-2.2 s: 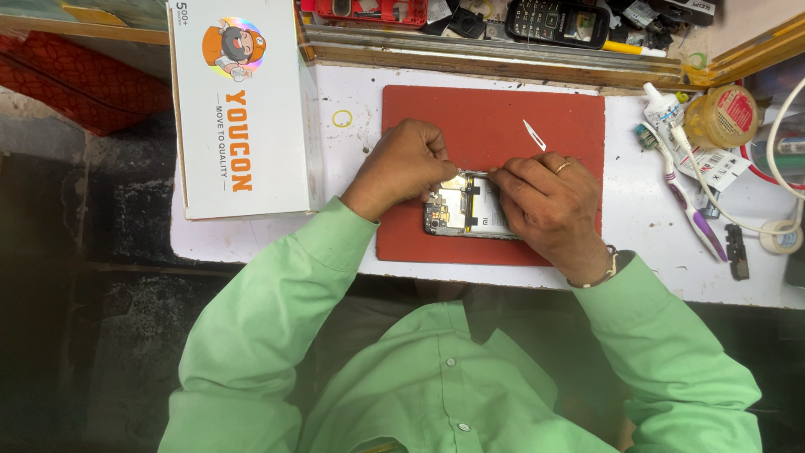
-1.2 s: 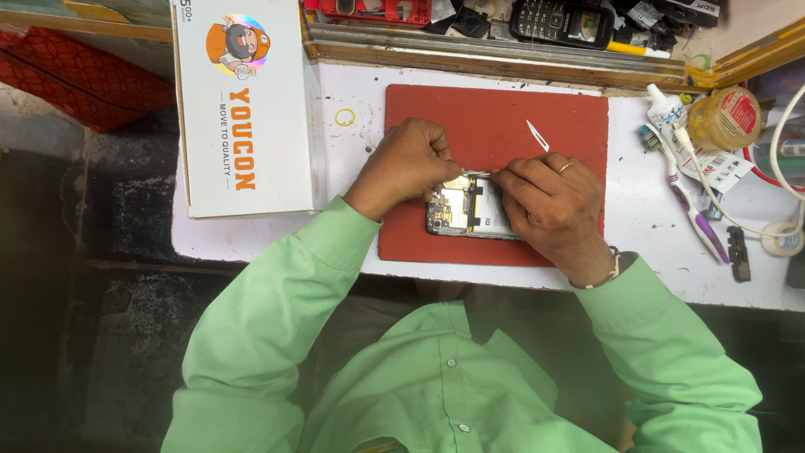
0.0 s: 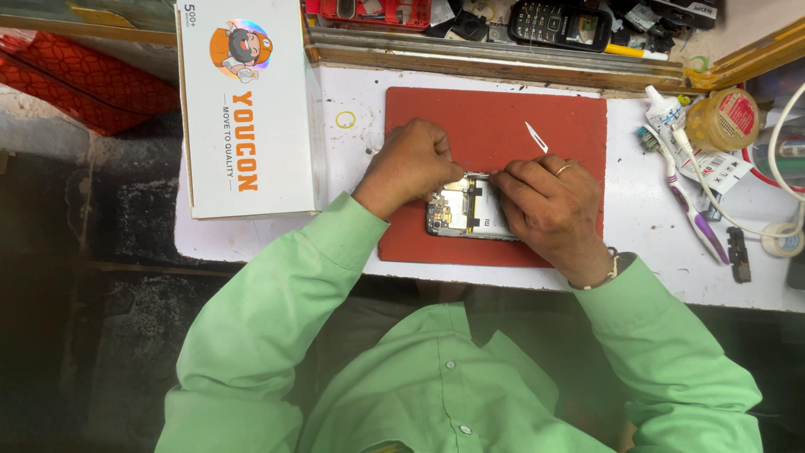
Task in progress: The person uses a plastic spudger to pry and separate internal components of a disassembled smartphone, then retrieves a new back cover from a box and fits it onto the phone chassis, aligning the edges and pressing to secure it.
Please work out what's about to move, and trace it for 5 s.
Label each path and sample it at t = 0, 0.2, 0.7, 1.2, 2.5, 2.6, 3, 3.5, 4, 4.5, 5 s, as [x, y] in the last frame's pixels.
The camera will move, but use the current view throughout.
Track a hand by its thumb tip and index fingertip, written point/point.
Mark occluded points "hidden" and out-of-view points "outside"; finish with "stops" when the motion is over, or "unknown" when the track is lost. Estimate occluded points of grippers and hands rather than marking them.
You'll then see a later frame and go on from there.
curved metal tweezers: [485, 175] [488, 173] [513, 160] [522, 151] [516, 155] [510, 156] [498, 168] [490, 178] stops
left hand: [459, 173]/[439, 171] [460, 167]/[442, 171] [459, 157]/[443, 162] [468, 146]/[452, 147] [482, 128]/[487, 128] [458, 126]/[456, 127] [455, 162]/[444, 157] [450, 170]/[448, 169] [466, 175]/[459, 177] [460, 172]/[458, 175] [459, 172]/[456, 173]
right hand: [501, 179]/[496, 174] [510, 179]/[503, 173] [529, 166]/[522, 155] [541, 153]/[531, 146] [534, 160]/[523, 150] [525, 161]/[517, 154] [517, 172]/[512, 166] [509, 186]/[500, 176] stops

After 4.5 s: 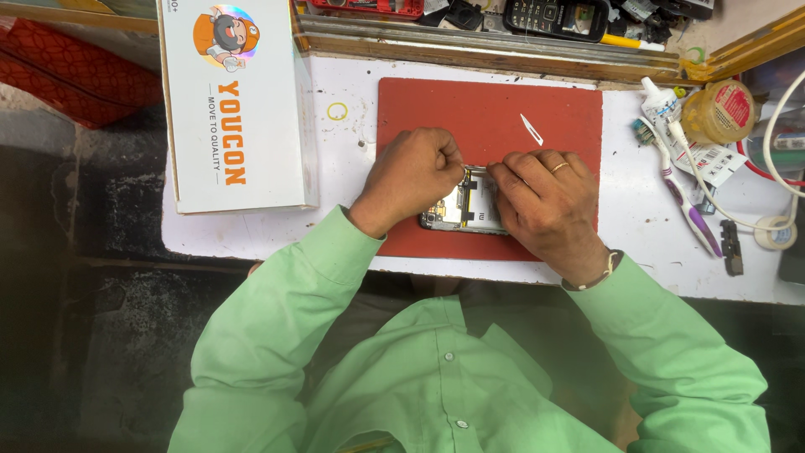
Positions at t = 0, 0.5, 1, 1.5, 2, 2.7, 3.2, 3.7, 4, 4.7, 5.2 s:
curved metal tweezers: [482, 170] [482, 169] [482, 169] [483, 168] [476, 163] [466, 155] [477, 153] [484, 151] [482, 152] [479, 157] [479, 164]
purple and white toothbrush: [680, 199] [680, 199] [680, 199] [680, 199] [680, 199] [626, 166] [776, 194] [419, 187] [407, 191] [370, 118] [368, 141]
left hand: [455, 165]/[452, 168] [453, 165]/[451, 166] [449, 166]/[444, 158] [447, 164]/[444, 159] [520, 134]/[512, 123] [658, 220]/[657, 220] [662, 225]/[693, 179] [378, 217]/[392, 195] [365, 229]/[383, 195] [354, 178]/[358, 123] [409, 197]/[393, 170]
right hand: [500, 175]/[495, 166] [501, 175]/[496, 166] [501, 178]/[494, 166] [504, 174]/[497, 166] [510, 180]/[511, 166] [484, 168]/[479, 154] [491, 163]/[488, 151] [504, 157]/[496, 153] [504, 159]/[494, 152] [497, 161]/[492, 158] [498, 169]/[493, 164]

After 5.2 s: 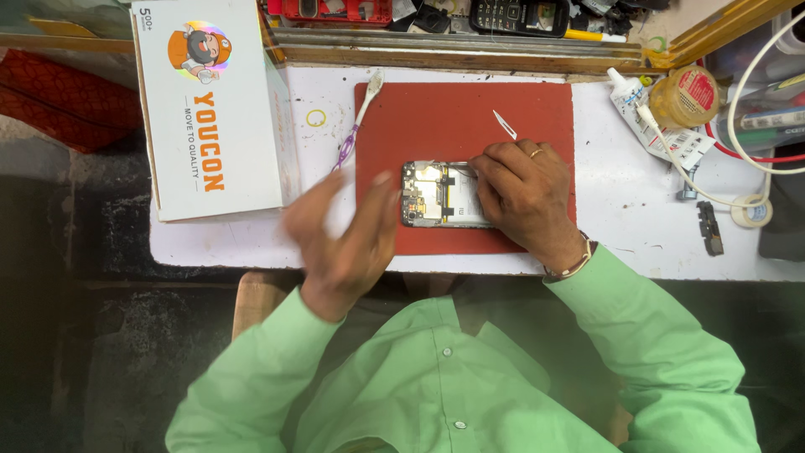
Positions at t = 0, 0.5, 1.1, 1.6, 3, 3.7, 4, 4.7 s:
purple and white toothbrush: [351, 138] [351, 138] [351, 138] [351, 138] [338, 142] [323, 138] stops
white YOUCON cardboard box: [214, 109] [214, 109] [215, 107] [168, 118] [155, 111] stops
left hand: [395, 199]/[376, 173] [293, 176]/[179, 153] [297, 170]/[286, 156] [231, 191]/[121, 169] [336, 177]/[331, 170] [427, 182]/[420, 156] [437, 235]/[423, 165] [435, 179]/[438, 147]

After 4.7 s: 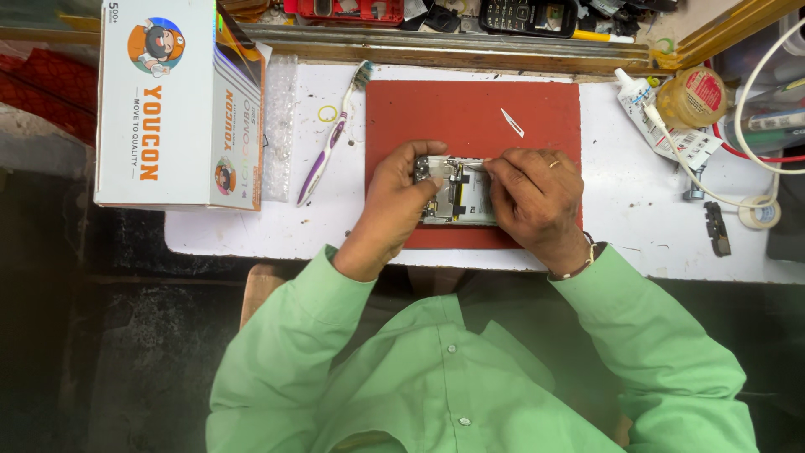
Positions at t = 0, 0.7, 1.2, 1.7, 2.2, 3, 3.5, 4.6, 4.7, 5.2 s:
left hand: [442, 179]/[446, 147] [451, 161]/[451, 144] [453, 161]/[453, 144] [453, 162]/[452, 147] [451, 161]/[450, 148] [449, 161]/[448, 149] [445, 162]/[445, 147] [447, 159]/[449, 142] stops

